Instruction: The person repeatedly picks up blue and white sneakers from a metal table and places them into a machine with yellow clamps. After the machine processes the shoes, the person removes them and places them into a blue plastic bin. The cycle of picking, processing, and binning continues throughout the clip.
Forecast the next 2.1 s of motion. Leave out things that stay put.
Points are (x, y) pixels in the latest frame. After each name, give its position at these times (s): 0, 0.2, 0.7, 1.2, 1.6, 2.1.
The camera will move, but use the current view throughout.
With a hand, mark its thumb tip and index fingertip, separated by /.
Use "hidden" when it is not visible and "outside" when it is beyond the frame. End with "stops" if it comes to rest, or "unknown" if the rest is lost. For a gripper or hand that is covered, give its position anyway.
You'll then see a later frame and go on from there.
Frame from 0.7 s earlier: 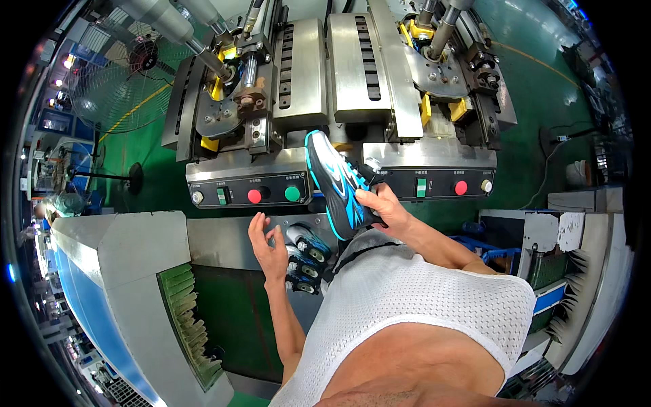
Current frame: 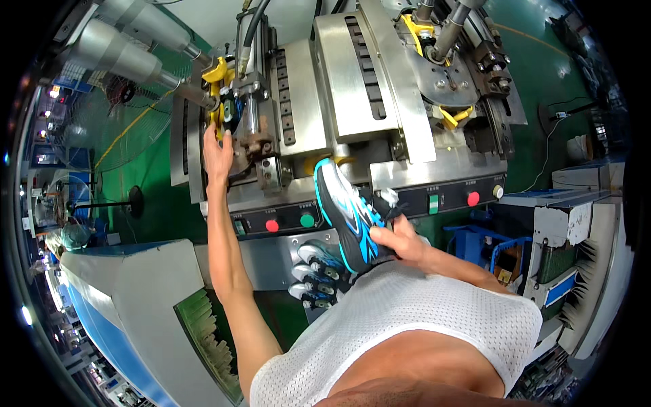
blue and white sneaker: (348, 215) (355, 203) (341, 188) (236, 102) (260, 82) (220, 135)
blue and white sneaker: (231, 108) (238, 100) (235, 98) (251, 280) (304, 306) (309, 302)
left hand: (231, 130)/(219, 120) (244, 108)/(227, 102) (228, 102)/(206, 103) (260, 292)/(246, 293) (317, 314)/(308, 322) (322, 298)/(315, 306)
right hand: (373, 231)/(359, 208) (378, 233)/(368, 205) (363, 210)/(356, 186) (233, 97)/(248, 90) (249, 89)/(261, 80) (299, 211)/(276, 192)

